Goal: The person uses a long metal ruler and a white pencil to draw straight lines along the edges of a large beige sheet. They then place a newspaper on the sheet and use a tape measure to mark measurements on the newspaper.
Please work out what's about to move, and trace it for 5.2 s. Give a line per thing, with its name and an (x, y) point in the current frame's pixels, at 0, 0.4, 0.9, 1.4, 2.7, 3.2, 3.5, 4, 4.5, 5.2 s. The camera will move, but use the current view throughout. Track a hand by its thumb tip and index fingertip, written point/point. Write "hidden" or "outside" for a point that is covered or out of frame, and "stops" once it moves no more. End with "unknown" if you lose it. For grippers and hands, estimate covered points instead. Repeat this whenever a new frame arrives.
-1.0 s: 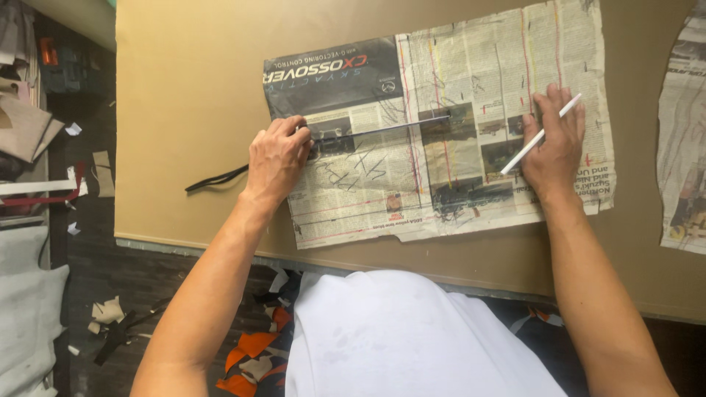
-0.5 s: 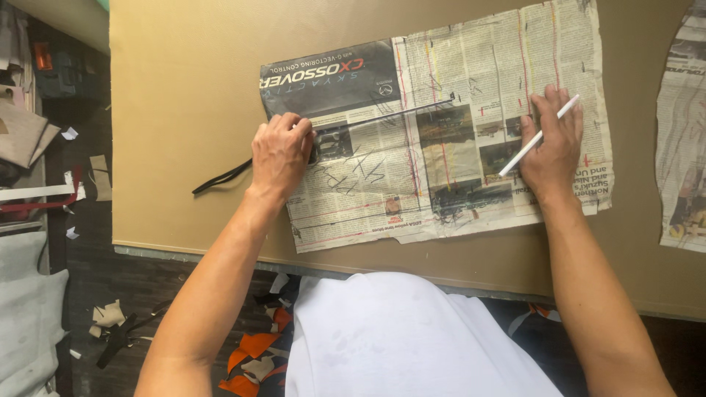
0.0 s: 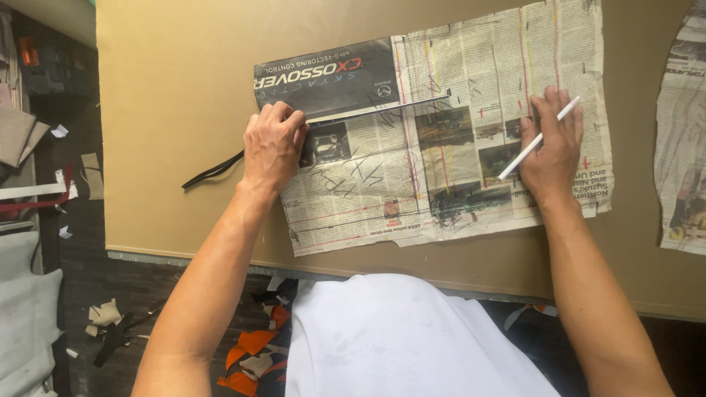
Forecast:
tape measure with black wrist strap: (300, 127) (303, 127) (306, 125) (344, 124) (376, 122) stops
white pencil: (539, 138) (543, 135) (472, 120) (463, 107) (477, 155) (517, 142) (494, 142) (494, 139) (467, 155) (497, 144)
left hand: (306, 125)/(301, 124) (307, 124)/(302, 124) (308, 125)/(304, 124) (348, 122)/(343, 115) (380, 119)/(376, 120) stops
right hand: (524, 123)/(534, 101) (526, 119)/(535, 98) (449, 111)/(450, 88) (446, 103)/(442, 88) (467, 145)/(471, 122) (486, 126)/(471, 119) (462, 124)/(461, 115) (462, 123)/(460, 115) (439, 137)/(437, 126) (471, 129)/(467, 116)

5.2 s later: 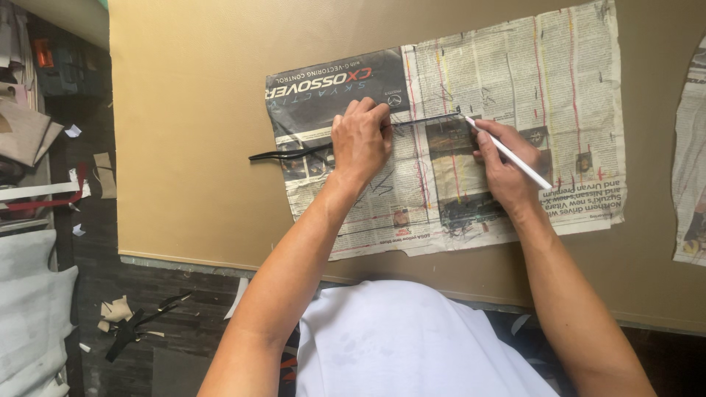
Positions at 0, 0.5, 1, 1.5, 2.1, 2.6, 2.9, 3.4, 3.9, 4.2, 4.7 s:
tape measure with black wrist strap: (387, 127) (387, 127) (392, 125) (389, 136) (396, 140) (396, 137) (395, 136) (394, 136) (385, 65) stops
white pencil: (506, 151) (507, 152) (510, 151) (515, 151) (518, 152) (529, 149) (525, 150) (533, 148) (531, 153) stops
left hand: (383, 125)/(385, 125) (383, 124)/(385, 124) (386, 122)/(389, 122) (386, 134)/(389, 132) (394, 137)/(394, 136) (390, 133)/(394, 135) (388, 133)/(392, 136) (387, 133)/(391, 135) (377, 62)/(378, 65) stops
right hand: (480, 135)/(476, 122) (480, 135)/(477, 120) (483, 134)/(480, 120) (490, 131)/(486, 119) (495, 131)/(488, 117) (504, 129)/(497, 116) (500, 130)/(492, 117) (508, 129)/(501, 116) (506, 133)/(499, 120) stops

